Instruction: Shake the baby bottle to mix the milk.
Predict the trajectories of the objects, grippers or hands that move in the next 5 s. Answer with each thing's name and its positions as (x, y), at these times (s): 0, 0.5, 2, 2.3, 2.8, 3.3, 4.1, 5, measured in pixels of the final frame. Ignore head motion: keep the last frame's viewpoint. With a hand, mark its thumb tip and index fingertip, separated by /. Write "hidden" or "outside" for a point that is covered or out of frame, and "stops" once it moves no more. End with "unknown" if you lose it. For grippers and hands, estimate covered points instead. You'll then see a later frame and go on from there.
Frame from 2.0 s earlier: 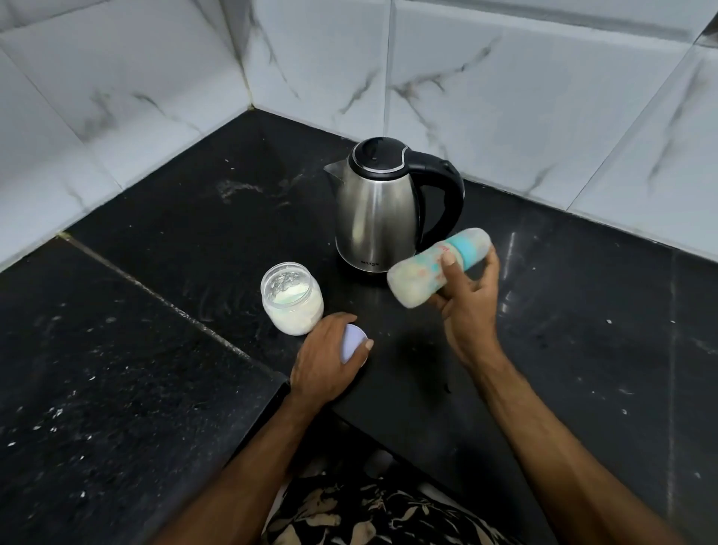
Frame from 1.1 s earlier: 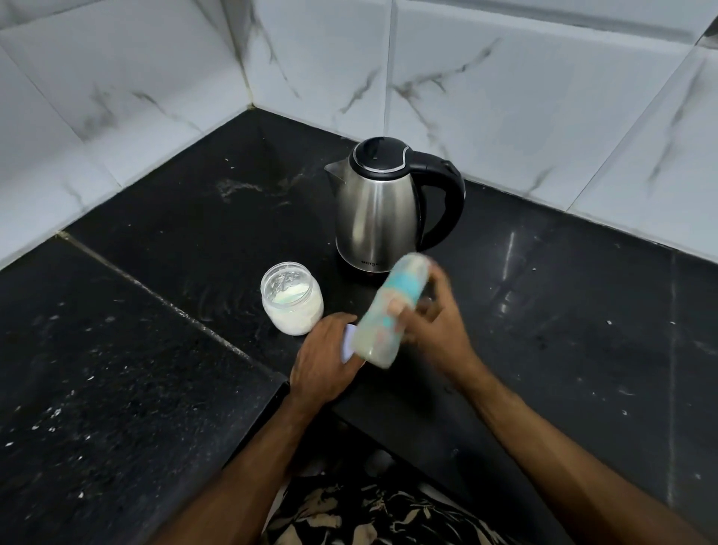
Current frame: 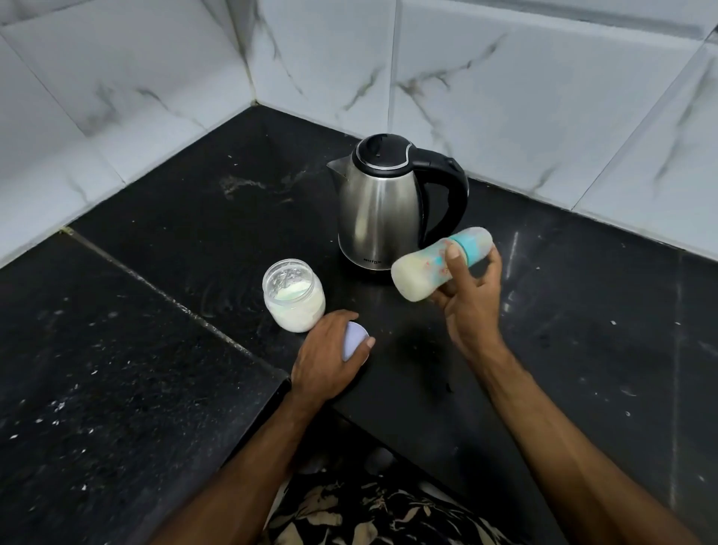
baby bottle with teal collar: (441, 264) (396, 300) (426, 276) (435, 263) (430, 268) (388, 314) (384, 315) (420, 273)
right hand: (443, 254)/(466, 238) (392, 296)/(422, 250) (426, 269)/(452, 242) (439, 248)/(459, 231) (434, 263)/(457, 234) (383, 311)/(408, 257) (381, 314)/(401, 258) (418, 263)/(447, 235)

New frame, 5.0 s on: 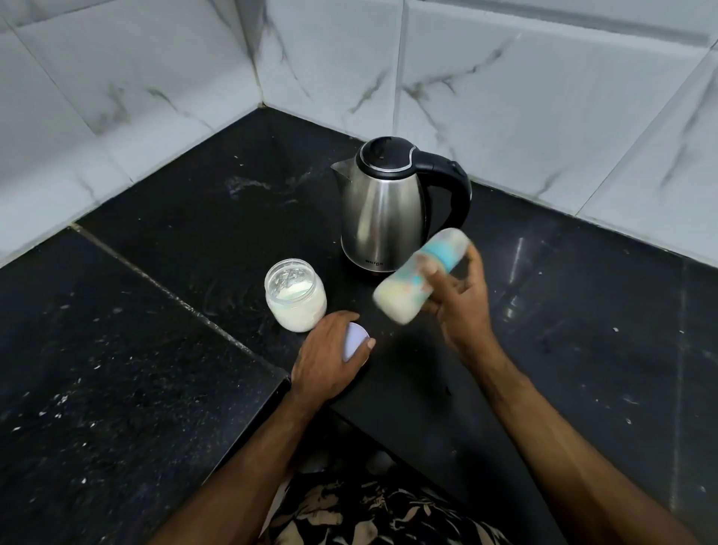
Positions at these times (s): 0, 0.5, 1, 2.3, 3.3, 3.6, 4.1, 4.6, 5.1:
baby bottle with teal collar: (421, 275) (432, 273) (388, 321) (405, 296) (397, 310) (412, 274) (427, 237) (387, 310) (409, 281)
right hand: (419, 265)/(448, 238) (433, 265)/(462, 243) (385, 319)/(409, 263) (400, 290)/(430, 249) (392, 307)/(418, 258) (411, 280)/(437, 223) (425, 244)/(455, 181) (381, 311)/(403, 257) (409, 271)/(434, 241)

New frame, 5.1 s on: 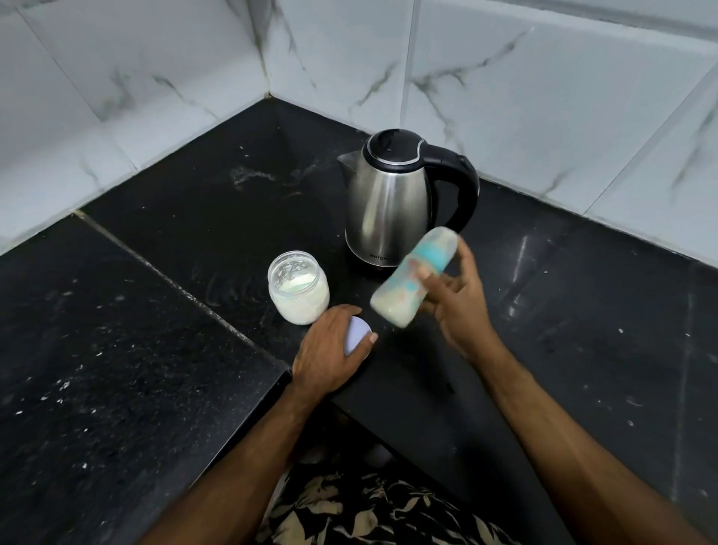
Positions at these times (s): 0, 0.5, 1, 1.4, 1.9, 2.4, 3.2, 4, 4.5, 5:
baby bottle with teal collar: (414, 276) (445, 258) (384, 300) (389, 299) (406, 278) (430, 261) (414, 278) (390, 303) (390, 299) (436, 263)
right hand: (415, 266)/(440, 236) (449, 251)/(471, 233) (389, 293)/(409, 249) (386, 296)/(407, 250) (408, 272)/(435, 238) (432, 255)/(455, 233) (417, 269)/(442, 240) (394, 294)/(413, 251) (383, 297)/(413, 250) (440, 251)/(464, 234)

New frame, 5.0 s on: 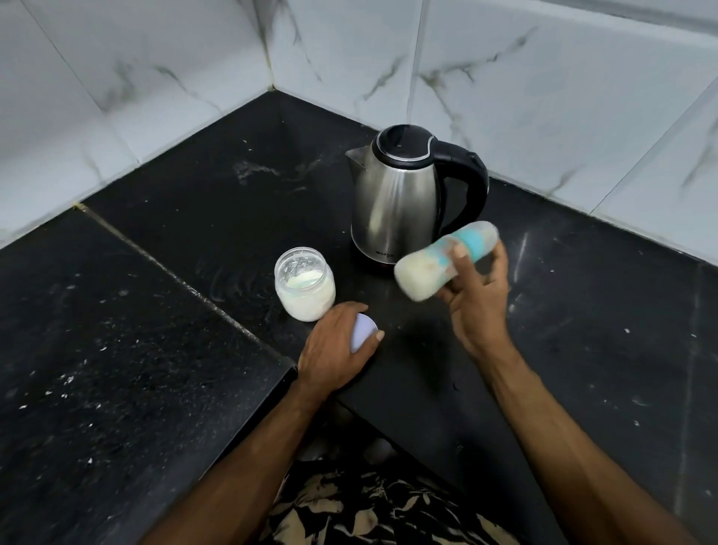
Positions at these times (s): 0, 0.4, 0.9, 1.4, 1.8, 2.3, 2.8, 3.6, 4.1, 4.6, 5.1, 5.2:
baby bottle with teal collar: (445, 261) (440, 261) (395, 301) (391, 307) (403, 297) (445, 253) (409, 294) (407, 291) (391, 319) (408, 297) (443, 260) (428, 269)
right hand: (450, 249)/(474, 232) (447, 253)/(467, 234) (393, 292)/(421, 247) (388, 307)/(410, 254) (400, 295)/(423, 249) (449, 243)/(468, 227) (406, 286)/(431, 248) (405, 286)/(433, 242) (390, 320)/(410, 266) (412, 292)/(429, 250) (445, 249)/(467, 228) (431, 262)/(455, 234)

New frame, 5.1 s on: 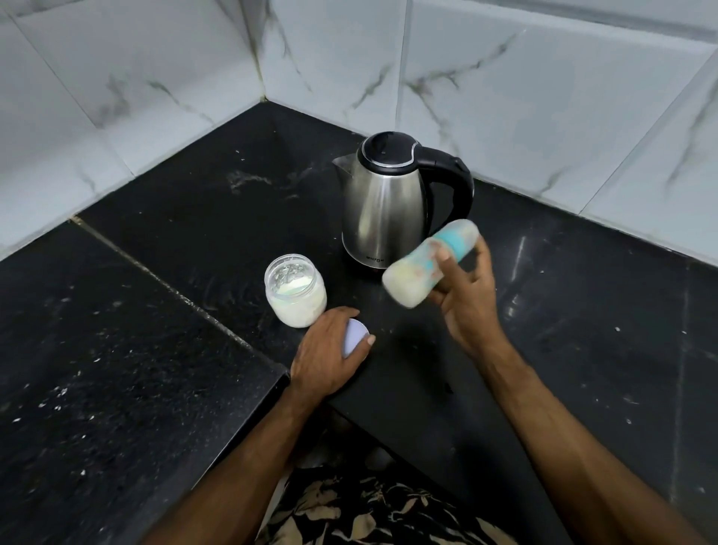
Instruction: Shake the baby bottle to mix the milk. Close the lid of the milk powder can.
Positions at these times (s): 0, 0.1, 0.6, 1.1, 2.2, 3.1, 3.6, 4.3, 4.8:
baby bottle with teal collar: (430, 263) (415, 273) (388, 320) (400, 302) (391, 320) (415, 268) stops
left hand: (369, 336)/(355, 313) (369, 336)/(355, 314) (371, 344)/(355, 313) (371, 340)/(356, 314) (372, 342)/(356, 313) (370, 334)/(355, 312) (371, 335)/(355, 313) (368, 355)/(343, 308) (364, 364)/(338, 312)
right hand: (430, 253)/(452, 231) (416, 266)/(441, 237) (384, 319)/(404, 263) (395, 302)/(417, 246) (391, 315)/(411, 265) (401, 284)/(427, 222) (400, 292)/(423, 233) (413, 329)/(444, 288) (383, 350)/(405, 308)

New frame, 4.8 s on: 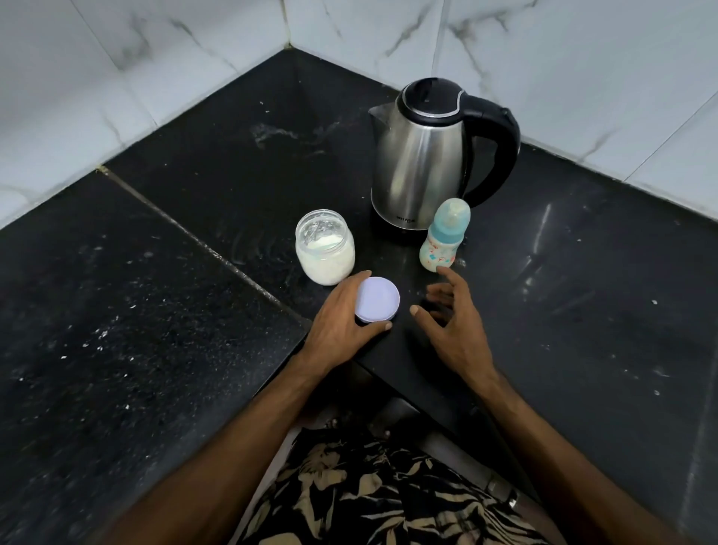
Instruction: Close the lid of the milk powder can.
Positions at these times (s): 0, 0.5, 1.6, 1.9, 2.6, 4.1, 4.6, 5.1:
round lavender jar lid: (376, 300) (382, 293) (319, 233) stops
left hand: (391, 323)/(366, 271) (379, 294)/(376, 289) (338, 269)/(312, 218) stops
right hand: (411, 310)/(436, 270) (363, 320)/(387, 266) (322, 258)/(295, 206) (316, 258)/(296, 207) (305, 255)/(304, 191) (313, 254)/(310, 192) (302, 241)/(325, 190) (304, 256)/(303, 193)

